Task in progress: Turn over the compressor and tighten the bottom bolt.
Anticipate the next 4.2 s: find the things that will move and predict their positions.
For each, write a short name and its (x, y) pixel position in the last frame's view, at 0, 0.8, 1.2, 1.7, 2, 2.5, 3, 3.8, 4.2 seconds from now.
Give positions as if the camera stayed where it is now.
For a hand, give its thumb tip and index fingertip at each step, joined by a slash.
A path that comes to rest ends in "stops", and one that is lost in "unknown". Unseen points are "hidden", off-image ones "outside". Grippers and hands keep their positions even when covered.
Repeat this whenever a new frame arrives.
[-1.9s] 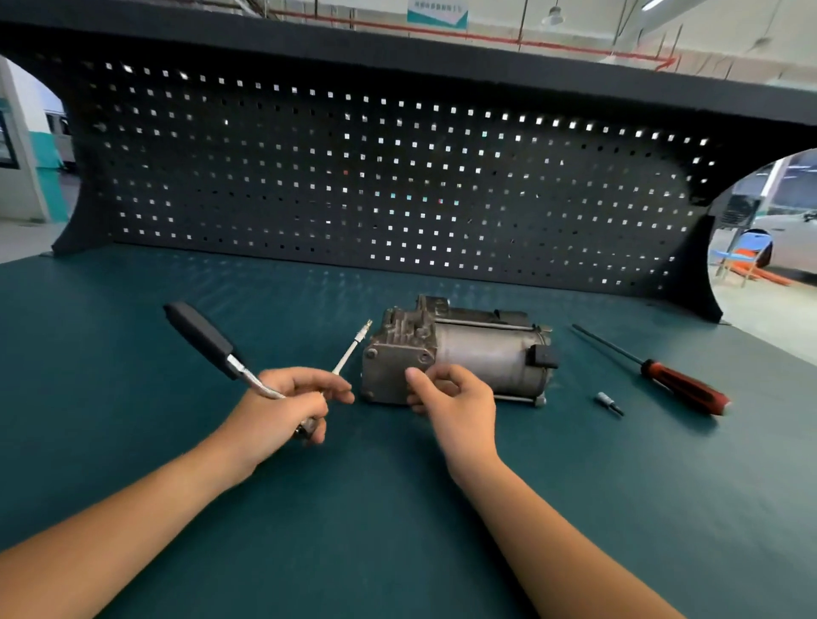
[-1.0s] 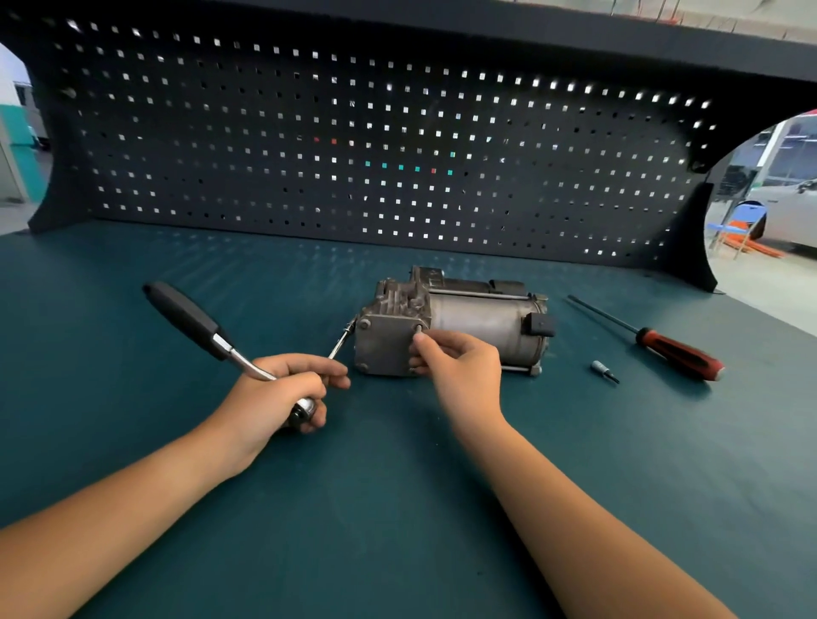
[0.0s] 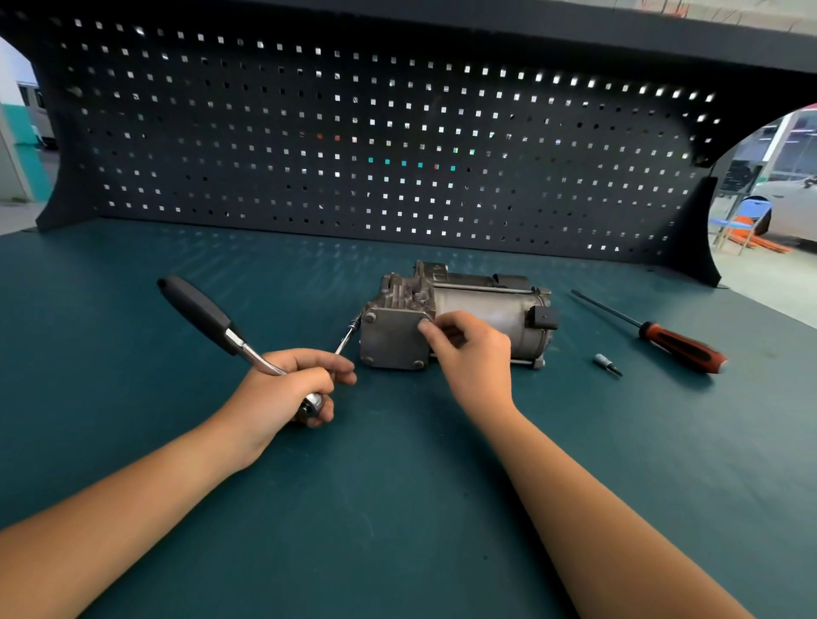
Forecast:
ratchet wrench with black handle and extension: (267, 366) (285, 405) (294, 400) (293, 402) (298, 402) (418, 382) (391, 387) (417, 413) (436, 451)
left hand: (323, 385)/(351, 373) (355, 428)/(367, 432) (362, 423)/(366, 420) (390, 404)/(396, 393) (397, 397)/(412, 385) (413, 397)/(432, 399) (408, 396)/(454, 370) (410, 414)/(414, 353) (427, 420)/(430, 332)
right hand: (422, 320)/(428, 328) (419, 339)/(395, 339) (408, 339)/(391, 339) (409, 329)/(395, 338) (408, 328)/(396, 338) (411, 330)/(404, 349) (403, 332)/(395, 363) (410, 329)/(384, 348) (403, 327)/(389, 355)

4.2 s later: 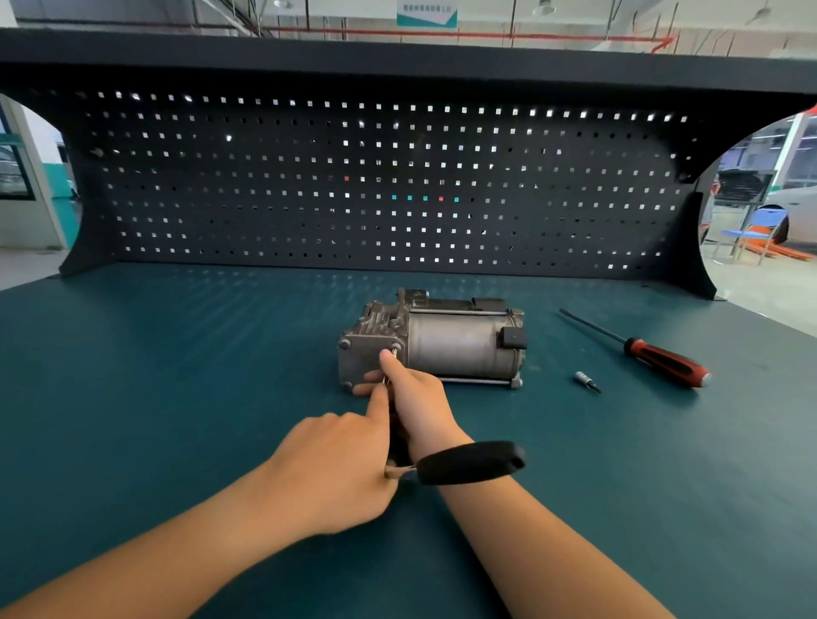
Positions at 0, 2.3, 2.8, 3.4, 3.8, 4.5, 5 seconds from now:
ratchet wrench with black handle and extension: (406, 472) (375, 447) (420, 470) (391, 466) (287, 398) (389, 466) (269, 423)
left hand: (395, 442)/(398, 356) (391, 424)/(383, 351) (417, 446)/(411, 363) (412, 433)/(424, 375) (374, 397)/(400, 370) (370, 428)/(387, 344) (336, 368)/(392, 399)

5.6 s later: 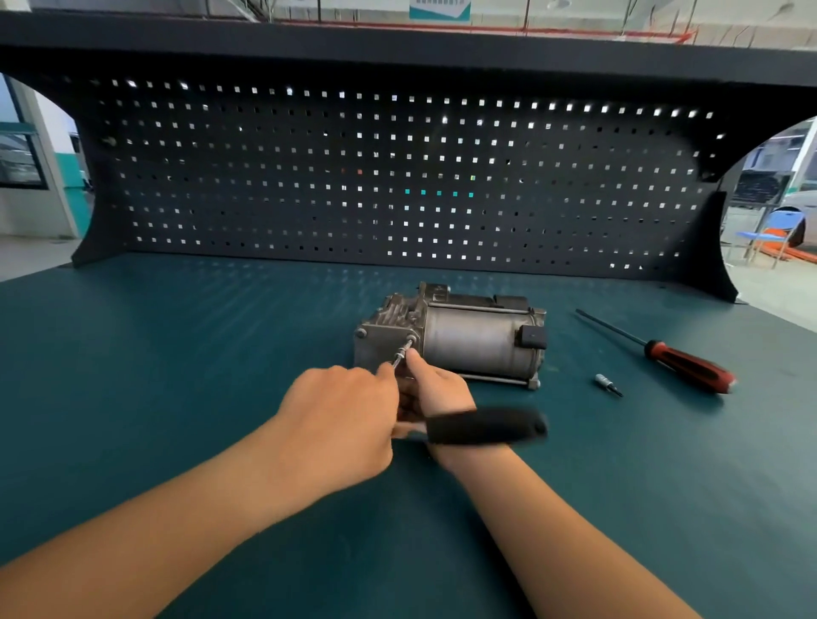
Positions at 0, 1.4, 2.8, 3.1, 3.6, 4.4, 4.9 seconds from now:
ratchet wrench with black handle and extension: (411, 429) (386, 447) (296, 368) (286, 374) (321, 382) (371, 443) (321, 376)
small silver bolt: (412, 338) (402, 325) stops
left hand: (386, 399)/(397, 349) (379, 398)/(385, 321) (359, 347)/(374, 343) (357, 353)/(377, 356) (370, 380)/(383, 356) (385, 395)/(381, 326) (371, 348)/(402, 360)
right hand: (398, 351)/(386, 374) (384, 343)/(369, 350) (375, 334)/(363, 353) (377, 333)/(364, 355) (378, 339)/(370, 356) (376, 338)/(370, 356) (384, 338)/(375, 351)

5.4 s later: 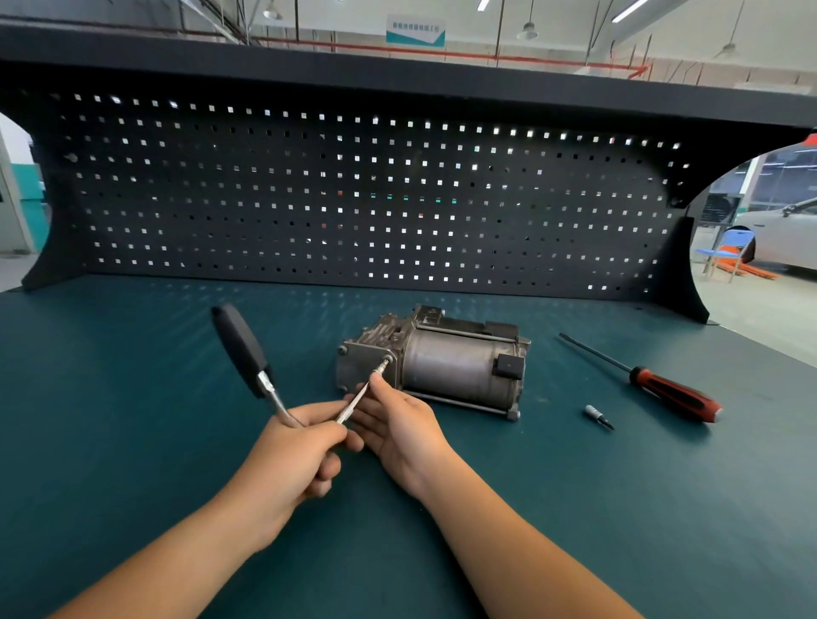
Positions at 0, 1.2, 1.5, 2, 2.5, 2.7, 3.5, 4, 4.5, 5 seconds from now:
ratchet wrench with black handle and extension: (286, 416) (264, 424) (312, 419) (355, 480) (273, 421) (246, 424) (260, 414) (356, 478) (260, 409) (350, 474)
left hand: (341, 435)/(370, 406) (332, 404)/(367, 415) (333, 424)/(354, 420) (370, 436)/(360, 392) (316, 372)/(389, 415) (289, 379)/(341, 407) (336, 397)/(365, 417) (362, 429)/(364, 361) (300, 368)/(361, 394) (345, 442)/(355, 396)

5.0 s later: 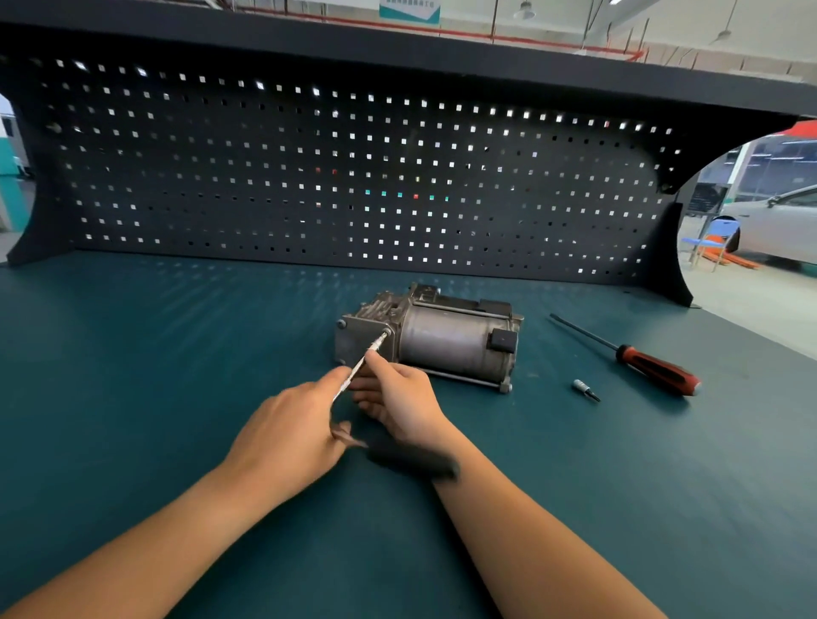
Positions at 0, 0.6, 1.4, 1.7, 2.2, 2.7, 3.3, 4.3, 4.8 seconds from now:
ratchet wrench with black handle and extension: (350, 440) (287, 373) (345, 430) (296, 384) (273, 375) (330, 415) (258, 376) (302, 388) (273, 387)
left hand: (345, 410)/(354, 367) (324, 339)/(353, 362) (329, 406)/(353, 370) (347, 376)/(354, 367) (342, 377)/(338, 375) (335, 391)/(342, 341) (327, 357)/(317, 369) (349, 364)/(352, 356) (349, 381)/(363, 383)
right hand: (363, 349)/(351, 372) (361, 341)/(349, 365) (371, 345)/(352, 366) (367, 348)/(348, 366) (356, 353)/(342, 374) (352, 360)/(340, 375) (355, 355)/(342, 371) (358, 338)/(351, 357) (366, 337)/(346, 355)

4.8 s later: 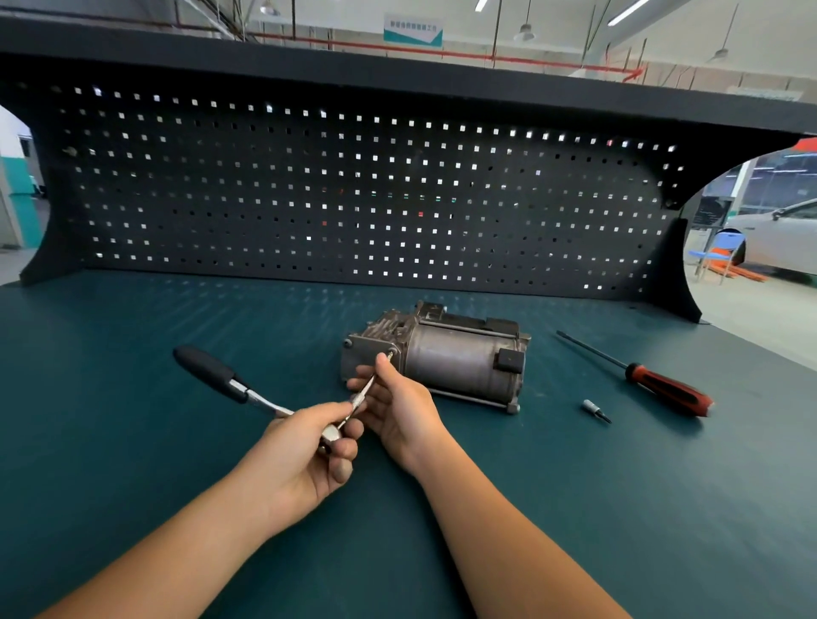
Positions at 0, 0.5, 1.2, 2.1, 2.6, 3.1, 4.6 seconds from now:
ratchet wrench with black handle and extension: (280, 410) (299, 402) (311, 416) (285, 400) (295, 399) (308, 390) (299, 406)
left hand: (355, 403)/(370, 405) (353, 412)/(383, 399) (339, 419)/(376, 391) (344, 432)/(377, 397) (349, 425)/(372, 377) (351, 421)/(388, 382) (375, 409)/(376, 365)
right hand: (373, 357)/(353, 376) (375, 357)/(351, 376) (361, 365)/(344, 386) (366, 362)/(348, 384) (368, 360)/(355, 376) (357, 367)/(355, 386) (368, 363)/(351, 379)

